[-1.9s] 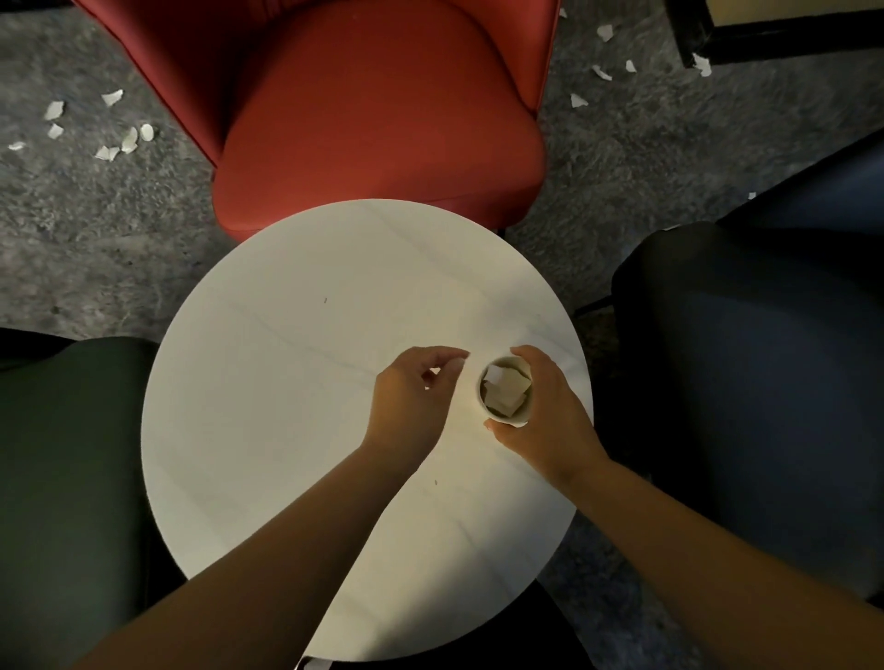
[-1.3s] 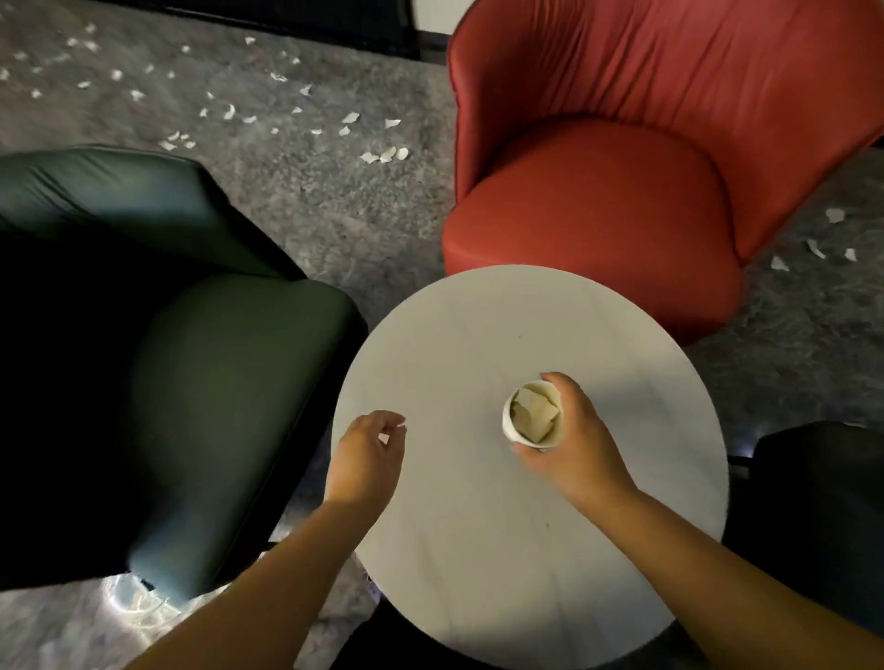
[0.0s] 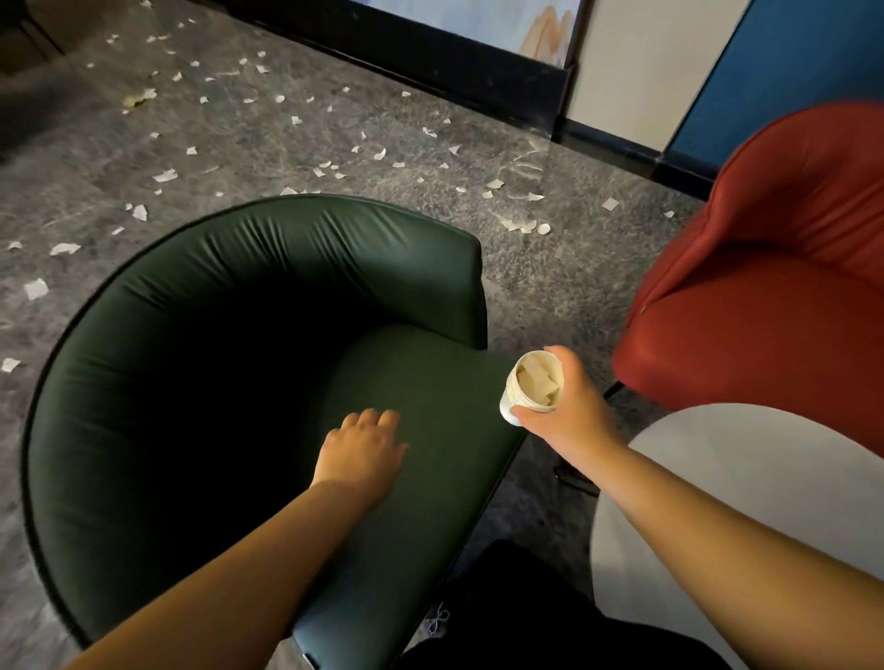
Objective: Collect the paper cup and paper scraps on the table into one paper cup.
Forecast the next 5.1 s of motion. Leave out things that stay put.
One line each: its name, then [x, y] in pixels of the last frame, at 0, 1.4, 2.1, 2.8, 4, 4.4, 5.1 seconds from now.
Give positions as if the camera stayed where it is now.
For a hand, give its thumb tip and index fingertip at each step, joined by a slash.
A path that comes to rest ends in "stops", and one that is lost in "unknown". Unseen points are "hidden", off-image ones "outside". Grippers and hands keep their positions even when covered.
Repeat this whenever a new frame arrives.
stacked paper cups containing scraps: [533, 385] [527, 180] [552, 86] [456, 53] outside outside outside
left hand: [408, 436]/[392, 413] [434, 210]/[413, 194] [485, 131]/[465, 130] [404, 102]/[387, 104] [122, 37]/[106, 43] [25, 16]/[8, 17] outside
right hand: [508, 410]/[539, 353] [515, 203]/[524, 157] [548, 106]/[545, 73] [456, 69]/[449, 41] outside outside outside

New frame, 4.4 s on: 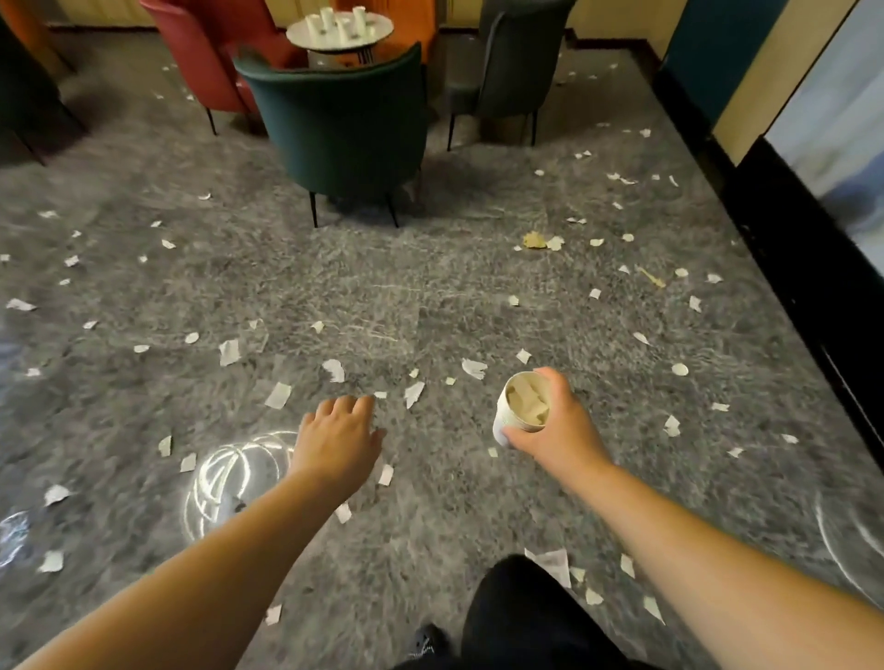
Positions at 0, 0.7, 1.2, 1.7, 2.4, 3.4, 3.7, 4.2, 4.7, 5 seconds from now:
stacked paper cups containing scraps: [522, 406] [521, 172] [510, 100] [512, 50] outside outside outside outside outside outside
left hand: [382, 425]/[370, 394] [431, 195]/[422, 184] [440, 114]/[435, 108] [458, 59]/[455, 55] [445, 10]/[440, 8] outside outside [352, 5]/outside [351, 23]/[339, 18] [348, 20]/[336, 16]
right hand: [500, 432]/[525, 377] [507, 187]/[523, 156] [498, 111]/[514, 88] [501, 59]/[515, 41] outside outside outside outside outside outside

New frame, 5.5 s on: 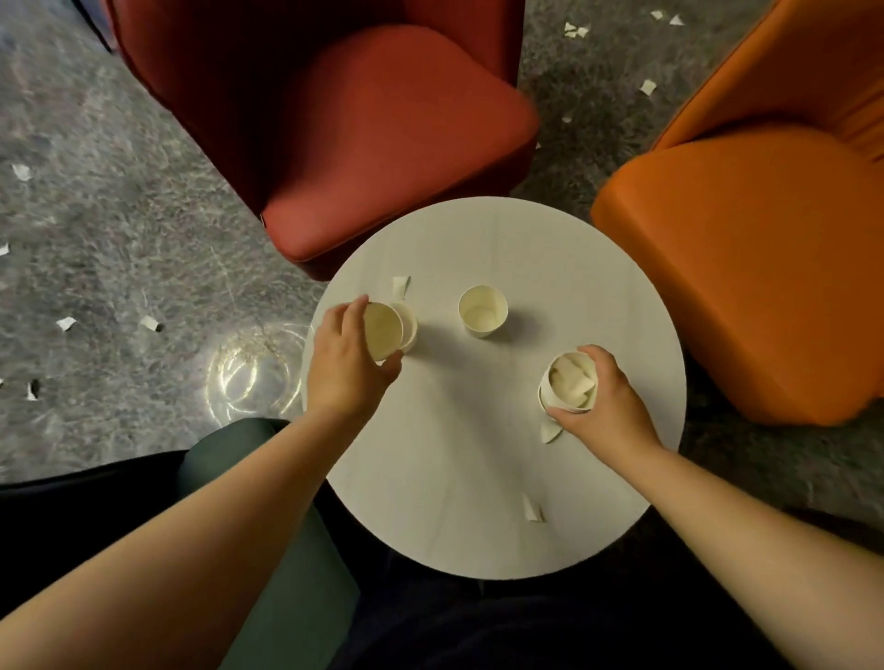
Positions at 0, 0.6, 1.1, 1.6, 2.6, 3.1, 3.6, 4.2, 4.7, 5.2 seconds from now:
stacked paper cups containing scraps: [569, 381] [568, 376] [586, 344] [502, 292] [548, 339] [607, 362] [639, 392] stops
white paper cup: [381, 332] [409, 298] [484, 310] [466, 304] hidden hidden hidden hidden hidden hidden
white paper cup: [407, 329] [433, 302] hidden hidden hidden hidden hidden hidden hidden hidden
white paper scrap: [401, 286] [401, 286] [401, 286] [415, 295] [447, 314] hidden hidden hidden hidden hidden
white paper scrap: [550, 432] [550, 432] [550, 432] [550, 432] [550, 432] [550, 432] [551, 429] [639, 384] hidden hidden
left hand: [396, 357]/[361, 295] [424, 325]/[402, 262] [485, 338]/[483, 278] [417, 302]/[411, 266] [447, 303]/[444, 295] [553, 322]/[558, 315] [557, 428]/[547, 417] [620, 376]/[643, 367] [533, 513]/[538, 485] [536, 508]/[539, 490]
right hand: [545, 410]/[576, 351] [536, 398]/[582, 349] [550, 361]/[613, 314] [470, 314]/[518, 257] [527, 363]/[561, 305] [580, 384]/[622, 327] [615, 417]/[652, 356] stops

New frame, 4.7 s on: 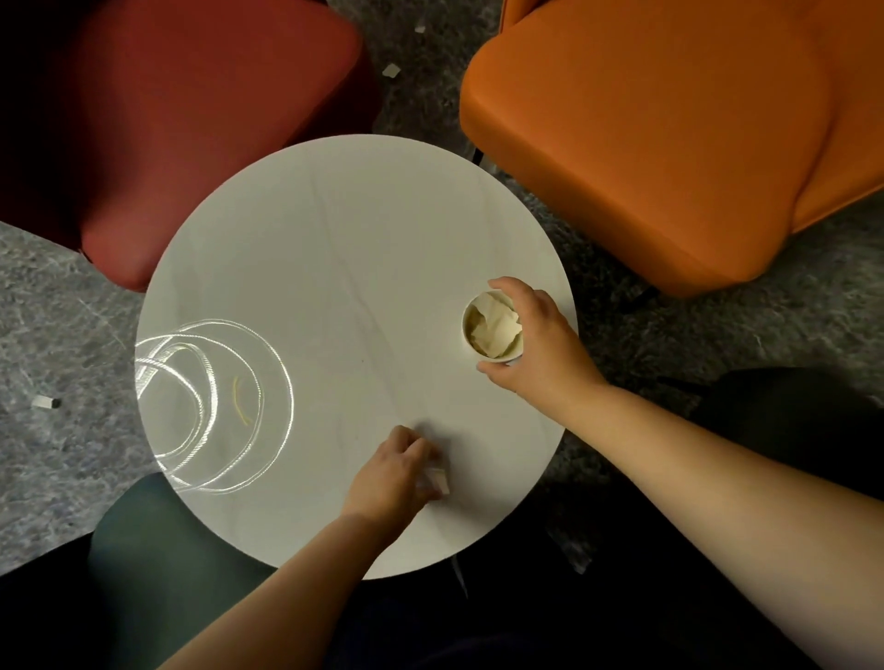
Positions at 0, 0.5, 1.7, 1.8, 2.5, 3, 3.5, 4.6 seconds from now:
stacked paper cups containing scraps: [493, 326] [494, 325] [498, 327] [500, 331] [539, 215] [595, 35] outside outside
left hand: [438, 488]/[440, 455] [443, 481]/[444, 459] [406, 354]/[404, 331] [405, 359]/[393, 331] [397, 313]/[375, 276] [479, 180]/[442, 167] [496, 93]/[458, 75] outside
right hand: [476, 366]/[492, 282] [477, 365]/[491, 283] [483, 365]/[499, 284] [485, 367]/[504, 286] [512, 261]/[538, 171] [580, 86]/outside [627, 22]/outside outside

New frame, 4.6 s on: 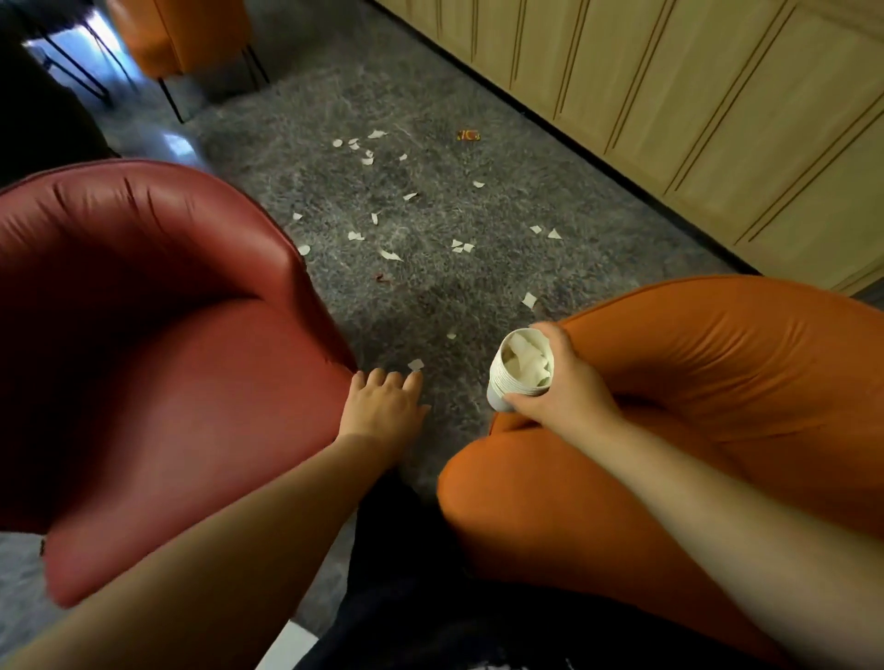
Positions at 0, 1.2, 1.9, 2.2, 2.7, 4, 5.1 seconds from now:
stacked paper cups containing scraps: [522, 366] [438, 95] [294, 20] [251, 4] outside outside outside
left hand: [429, 399]/[417, 363] [379, 131]/[371, 126] [244, 72]/[236, 73] [209, 48]/[201, 49] outside/[132, 1] outside outside
right hand: [499, 401]/[523, 332] [428, 113]/[439, 82] [289, 36]/[291, 6] [246, 17]/outside outside outside outside

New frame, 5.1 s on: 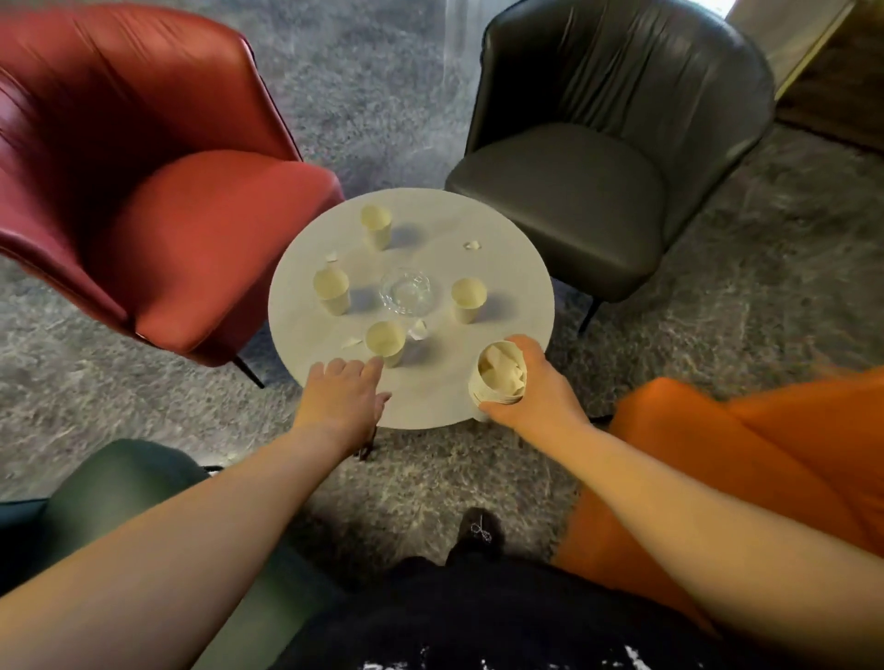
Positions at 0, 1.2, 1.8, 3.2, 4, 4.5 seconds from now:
stacked paper cups containing scraps: [499, 376] [449, 305] [438, 293] [466, 305] [500, 311] [498, 256]
white paper cup: [385, 343] [382, 314] [326, 271] [378, 219] [462, 255] [456, 252]
left hand: [388, 388]/[378, 354] [380, 335]/[389, 293] [335, 294]/[325, 252] [383, 249]/[384, 213] [460, 302]/[473, 255] [423, 271]/[427, 250]
right hand: [478, 401]/[502, 340] [428, 317]/[461, 284] [418, 306]/[447, 272] [443, 318]/[476, 287] [478, 325]/[510, 292] [476, 274]/[516, 234]

